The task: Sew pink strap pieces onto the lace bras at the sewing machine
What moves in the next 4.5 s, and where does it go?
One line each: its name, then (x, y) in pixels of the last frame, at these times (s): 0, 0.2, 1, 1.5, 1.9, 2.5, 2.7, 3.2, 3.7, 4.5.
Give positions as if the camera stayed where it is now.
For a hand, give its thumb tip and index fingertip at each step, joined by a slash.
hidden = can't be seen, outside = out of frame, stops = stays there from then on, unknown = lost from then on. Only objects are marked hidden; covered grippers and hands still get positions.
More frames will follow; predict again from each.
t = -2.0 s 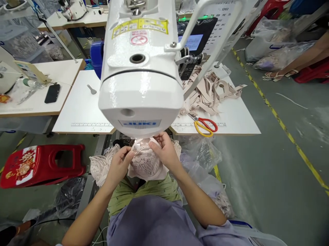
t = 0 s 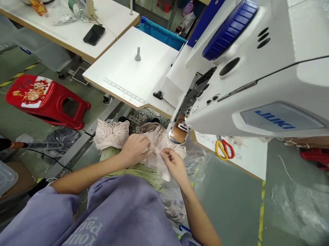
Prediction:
pale pink lace bra with strap: (157, 159) (151, 158) (144, 161) (151, 146) (151, 147) (154, 149) (155, 149) (155, 145) (161, 147) (160, 148)
left hand: (152, 157)/(149, 156) (153, 172)/(151, 165) (152, 169)/(139, 179) (147, 144)/(144, 148) (160, 153)/(161, 149) (162, 160)/(164, 156) (164, 159)/(159, 161) (162, 153)/(159, 157) (164, 159)/(164, 156) (166, 158)/(166, 155)
right hand: (161, 153)/(161, 156) (165, 149)/(163, 152) (149, 173)/(150, 170) (189, 163)/(188, 162) (162, 156)/(159, 153) (164, 160)/(160, 161) (164, 160)/(162, 163) (169, 157)/(165, 155) (169, 161)/(172, 159) (170, 161)/(168, 159)

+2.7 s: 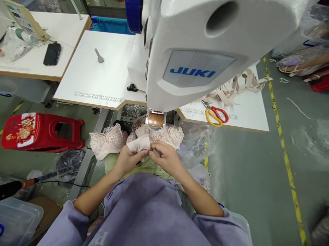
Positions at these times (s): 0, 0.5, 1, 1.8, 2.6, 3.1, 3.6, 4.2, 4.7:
pale pink lace bra with strap: (140, 144) (139, 141) (145, 141) (143, 142) (146, 143) (145, 143) (144, 140) (139, 120) (142, 122)
left hand: (149, 151)/(147, 154) (147, 146)/(147, 150) (150, 151)/(152, 148) (151, 149)/(152, 147) (155, 152)/(156, 150) (156, 148)/(153, 150) (139, 142)/(144, 136) (145, 140)/(154, 128) (146, 136)/(156, 124)
right hand: (151, 152)/(151, 155) (156, 147)/(153, 146) (157, 151)/(158, 149) (156, 151)/(154, 149) (158, 150)/(157, 153) (156, 150)/(155, 150) (160, 145)/(159, 144) (165, 121)/(171, 123) (162, 120)/(159, 120)

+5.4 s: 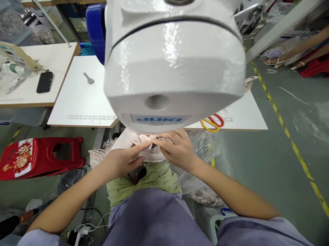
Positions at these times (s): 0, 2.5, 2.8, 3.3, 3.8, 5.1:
pale pink lace bra with strap: (136, 144) (139, 145) (141, 147) (164, 189) (146, 172) (140, 168)
red and yellow scissors: (211, 122) (211, 122) (211, 122) (211, 122) (211, 122) (205, 144)
left hand: (139, 158)/(147, 143) (147, 154)/(142, 136) (152, 158)/(136, 135) (156, 187)/(160, 177) (145, 162)/(146, 172) (137, 159)/(138, 167)

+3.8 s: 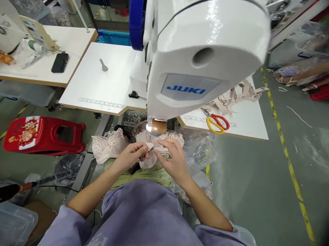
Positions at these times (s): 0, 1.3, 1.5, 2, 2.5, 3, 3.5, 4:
pale pink lace bra with strap: (149, 156) (144, 151) (143, 154) (141, 155) (137, 154) (136, 154) (140, 151) (161, 153)
red and yellow scissors: (216, 122) (210, 139) (176, 172) (164, 163) (161, 165) (161, 162) (220, 115) (220, 115)
left hand: (150, 146)/(149, 156) (142, 143)/(142, 150) (143, 143)/(144, 150) (142, 147)/(143, 153) (141, 143)/(139, 151) (140, 143)/(139, 151) (144, 142)/(145, 152) (152, 163)/(155, 150)
right hand: (155, 148)/(154, 141) (208, 144)/(211, 137) (177, 175)/(177, 163) (166, 168)/(163, 159) (162, 171)/(159, 158) (160, 165)/(159, 157) (184, 138)/(188, 127) (173, 139)/(172, 145)

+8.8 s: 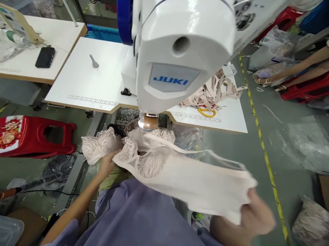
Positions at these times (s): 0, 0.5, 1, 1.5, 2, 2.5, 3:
pale pink lace bra with strap: (172, 172) (156, 142) (144, 137) (156, 135) stops
pale pink lace bra: (100, 146) (100, 146) (95, 149) (169, 179) (155, 160) (155, 161) (165, 170)
pink strap piece: hidden hidden hidden hidden (203, 91) (207, 129) (172, 154)
left hand: (117, 155)/(120, 149) (124, 147)/(126, 142) (99, 155)/(101, 162) (154, 147)/(153, 150) (153, 146)/(146, 155) (151, 146)/(150, 148) (171, 167)/(166, 172)
right hand: (237, 181)/(222, 169) (187, 140)/(192, 139) (134, 151)/(135, 140) (167, 170)/(168, 171) (202, 86)/(201, 88) (208, 110)/(211, 106) (183, 126)/(182, 127)

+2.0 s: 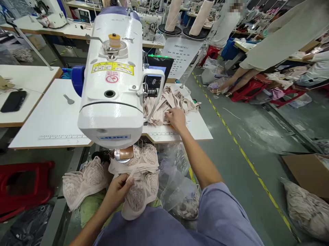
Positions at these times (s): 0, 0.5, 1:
pale pink lace bra: (138, 193) (137, 194) (146, 204)
pink strap piece: (169, 115) (178, 149) (150, 184)
left hand: (134, 178)/(129, 188) (132, 178)/(132, 179) (151, 199)/(149, 205)
right hand: (167, 112)/(167, 113) (175, 132)/(176, 129) (154, 155)/(153, 156)

